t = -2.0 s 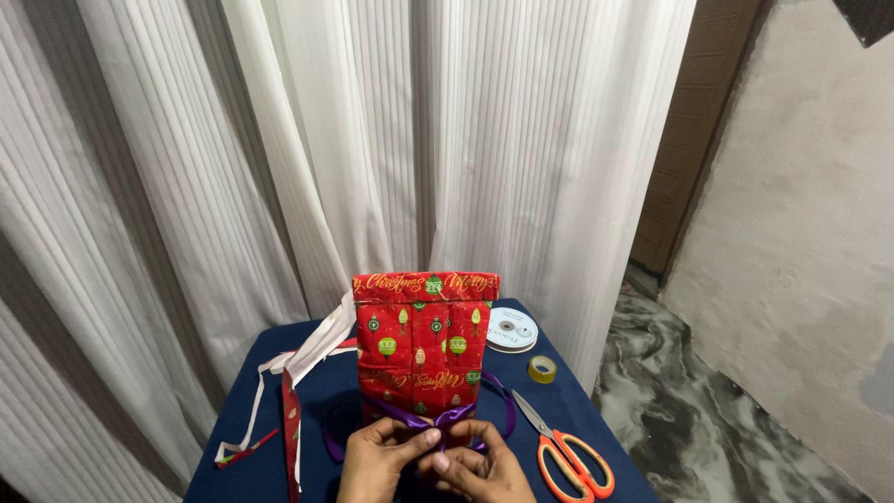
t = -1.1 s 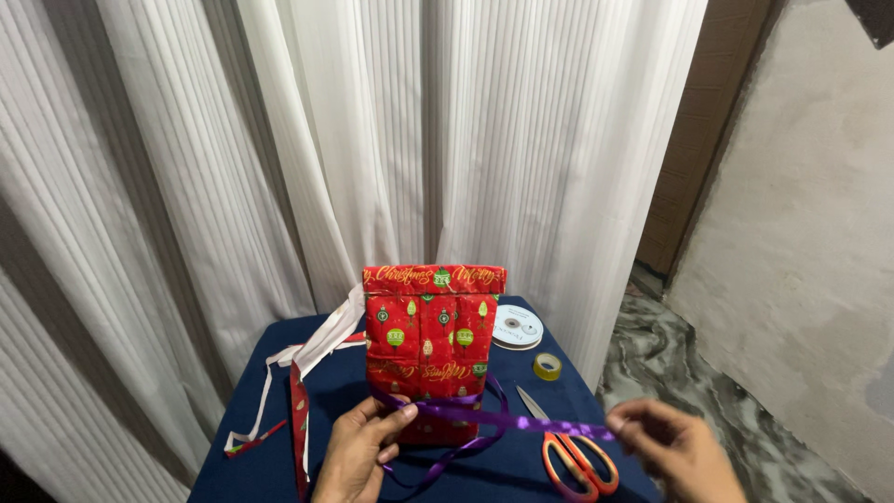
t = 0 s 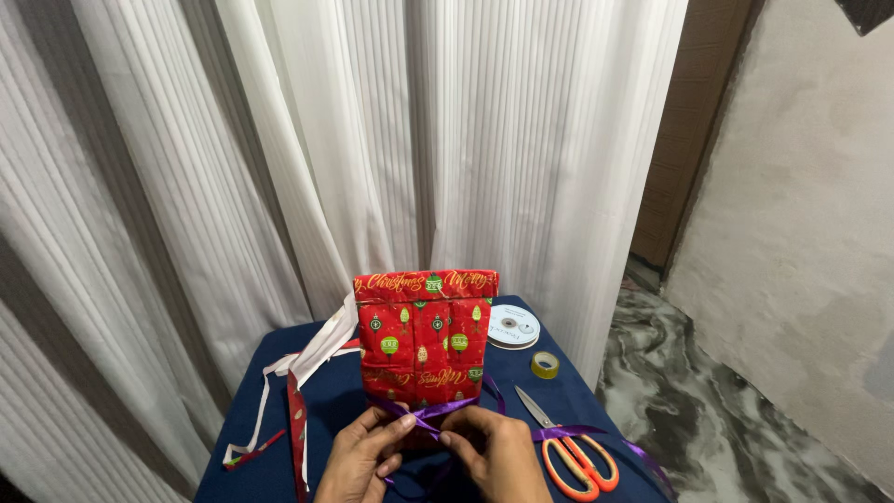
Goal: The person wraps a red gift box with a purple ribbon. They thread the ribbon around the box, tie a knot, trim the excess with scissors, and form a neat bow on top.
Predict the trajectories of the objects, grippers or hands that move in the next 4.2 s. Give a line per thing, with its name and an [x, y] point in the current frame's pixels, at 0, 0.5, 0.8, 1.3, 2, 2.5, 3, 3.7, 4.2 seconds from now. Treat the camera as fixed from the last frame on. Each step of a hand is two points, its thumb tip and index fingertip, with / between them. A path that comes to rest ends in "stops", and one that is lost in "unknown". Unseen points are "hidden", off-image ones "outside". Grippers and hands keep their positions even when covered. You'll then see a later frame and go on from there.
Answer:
left hand: [406, 420]/[404, 417] [411, 415]/[407, 424] [410, 416]/[405, 421] [420, 415]/[416, 426] [421, 420]/[419, 406] [426, 418]/[422, 414] [425, 429]/[430, 402] stops
right hand: [446, 439]/[451, 423] [447, 439]/[449, 423] [459, 443]/[461, 428] [469, 450]/[462, 423] [429, 453]/[433, 423] [456, 425]/[449, 397] [455, 430]/[455, 404] [436, 411]/[445, 382] [423, 411]/[435, 390]

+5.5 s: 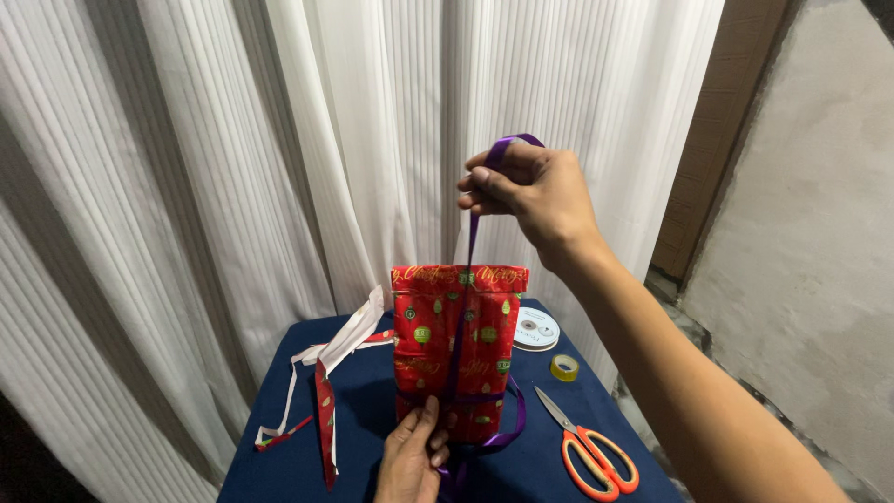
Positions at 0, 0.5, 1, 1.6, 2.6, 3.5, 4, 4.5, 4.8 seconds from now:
red Christmas-paper gift package: [454, 354] [454, 354] [462, 350] [516, 282] [527, 403] [491, 401] [498, 408] [486, 402] [471, 397]
purple satin ribbon: [460, 328] [461, 333] [482, 344] [512, 317] [572, 321] [533, 337] [531, 297] [484, 278] [484, 282]
left hand: [431, 404]/[438, 407] [446, 415]/[456, 420] [458, 420]/[468, 424] [423, 415]/[433, 415] [464, 279]/[478, 280] [480, 252]/[463, 218] [535, 284]/[539, 271] [498, 237]/[507, 244] [501, 232]/[508, 239]
right hand: [478, 168]/[470, 166] [447, 238]/[448, 211] [462, 272]/[458, 261] [619, 120]/[617, 120] [546, 293]/[532, 287] [518, 217]/[507, 213] [513, 232]/[503, 221] [526, 400]/[524, 397] [502, 393]/[501, 381]

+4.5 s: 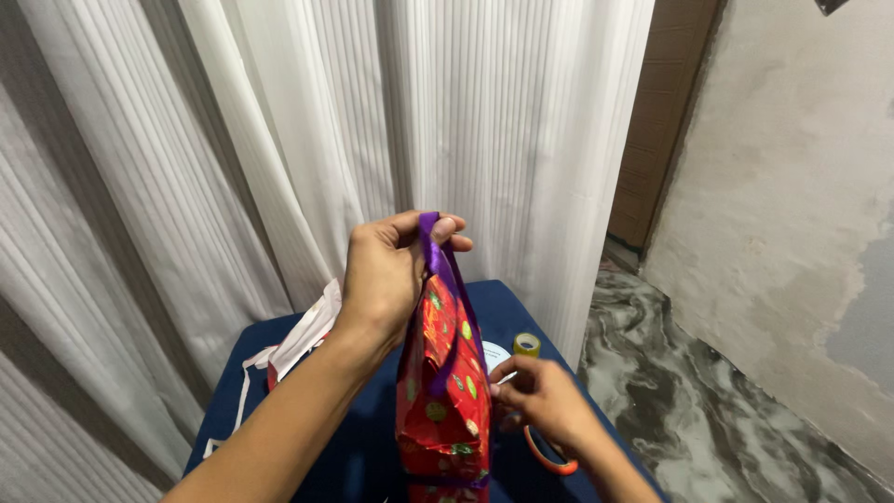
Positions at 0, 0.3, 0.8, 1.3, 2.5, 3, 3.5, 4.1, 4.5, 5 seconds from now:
red Christmas-paper gift package: [444, 398] [425, 395] [439, 403] [451, 388] [437, 403] [430, 405] [487, 389] [492, 387] [480, 393] [488, 409]
purple satin ribbon: [441, 265] [443, 269] [440, 245] [424, 230] [418, 262] [414, 263] [461, 256] [465, 253] [459, 257] [453, 265]
left hand: [451, 222]/[461, 229] [453, 217]/[462, 224] [445, 218]/[463, 249] [440, 210]/[442, 217] [398, 265]/[412, 295] [397, 317]/[415, 292] [393, 287]/[399, 269] [423, 348]/[432, 299] [404, 361]/[426, 332] [364, 248]/[371, 246]
right hand: [494, 385]/[491, 382] [470, 380]/[468, 367] [476, 384]/[476, 377] [462, 286]/[459, 270] [427, 265]/[429, 263] [430, 265]/[430, 262] [471, 237]/[465, 239] [479, 232]/[474, 232] [477, 242]/[472, 241] [470, 275]/[467, 276]

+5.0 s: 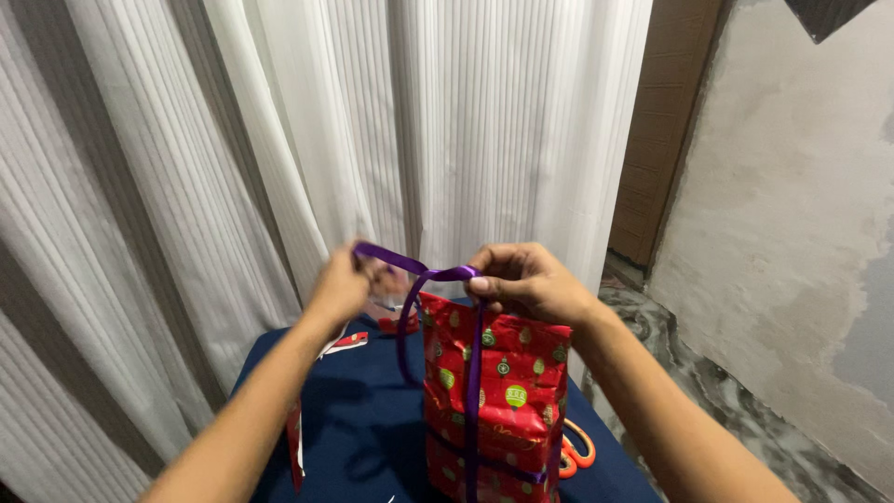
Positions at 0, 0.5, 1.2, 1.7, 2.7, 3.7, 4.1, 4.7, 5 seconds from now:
red Christmas-paper gift package: [494, 405] [483, 390] [504, 398] [504, 399] [463, 353] stops
purple satin ribbon: [461, 275] [454, 274] [470, 278] [471, 249] [442, 214] [433, 206] [422, 208] [412, 218] [418, 211]
orange-handled scissors: [574, 446] [574, 446] [574, 446] [574, 446] [574, 446] [577, 244] [509, 196] [543, 134] [547, 125]
left hand: [378, 260]/[384, 259] [374, 242]/[383, 209] [455, 275]/[468, 302] [453, 151]/[486, 159] [463, 99]/[484, 117] [456, 110]/[476, 124] [460, 117]/[474, 136] [462, 137]/[472, 160] [472, 135]/[482, 159]
right hand: [477, 282]/[474, 283] [454, 282]/[456, 279] [480, 277]/[477, 271] [469, 286]/[475, 278] [560, 367]/[546, 362] [657, 234]/[558, 258] [566, 168]/[491, 242] [612, 114]/[522, 190] [622, 103]/[538, 183]

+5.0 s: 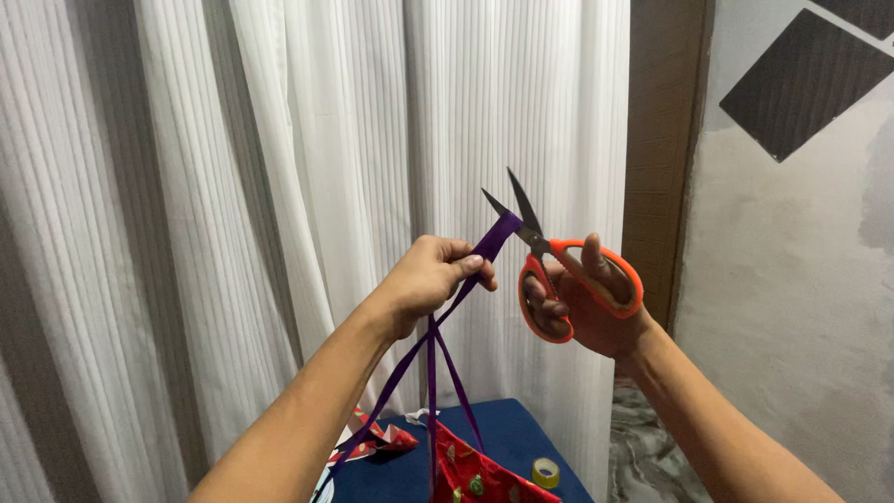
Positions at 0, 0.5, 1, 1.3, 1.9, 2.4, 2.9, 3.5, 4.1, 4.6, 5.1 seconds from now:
red Christmas-paper gift package: [478, 478] [478, 478] [478, 478] [478, 478] outside outside outside outside outside outside outside
purple satin ribbon: [433, 326] [441, 328] [444, 316] [465, 302] [489, 359] [493, 384] [486, 382] [481, 378] [480, 391] [479, 391] [467, 384]
orange-handled scissors: [548, 257] [553, 261] [530, 447] hidden hidden hidden hidden outside stops
left hand: [481, 258]/[492, 279] [496, 271]/[502, 294] [477, 239]/[492, 257] [476, 233]/[488, 248] [452, 228]/[452, 259] [391, 461]/[384, 456] outside/[442, 489] outside/[386, 483] outside/[444, 452] [469, 448]/[447, 418] [459, 428]/[466, 411]
right hand: [611, 238]/[543, 301] [605, 243]/[549, 292] [538, 458]/[539, 461] [511, 430]/[517, 439] [475, 379]/[472, 403] [492, 377]/[479, 398] [478, 376]/[466, 390] [475, 386]/[467, 407] [478, 386]/[467, 395] [481, 385]/[470, 386] [480, 377]/[469, 373]

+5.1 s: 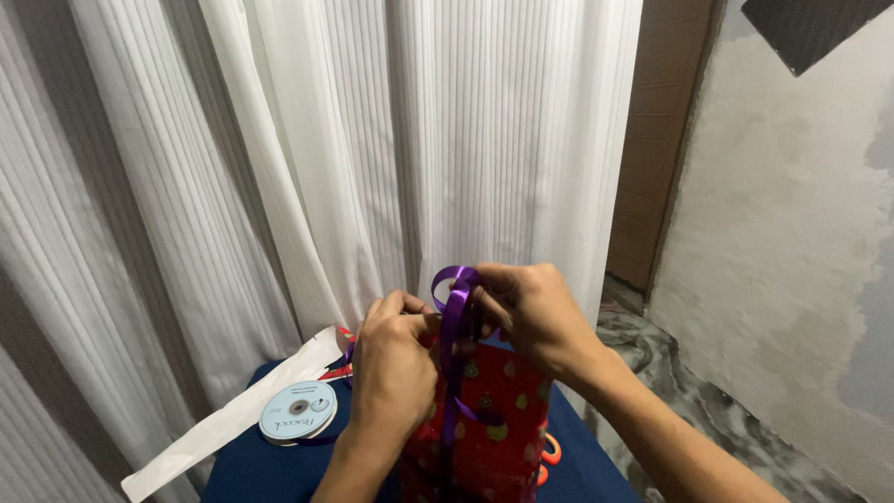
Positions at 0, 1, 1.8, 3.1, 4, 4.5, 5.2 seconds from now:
red Christmas-paper gift package: [478, 426] [477, 437] [470, 425] [442, 414] [426, 404] stops
purple satin ribbon: [457, 298] [442, 294] [439, 296] [424, 257] [429, 298] [431, 297] [427, 291]
left hand: [448, 341]/[455, 324] [461, 334]/[456, 323] [438, 306]/[441, 298] [453, 259]/[448, 296] [432, 252]/[440, 286] [422, 245]/[437, 278] [417, 233]/[439, 268]
right hand: [470, 291]/[458, 287] [457, 288]/[451, 279] [448, 219]/[440, 236] [501, 375]/[470, 310] [460, 456]/[468, 437] [451, 443]/[465, 430] [435, 431]/[447, 423]

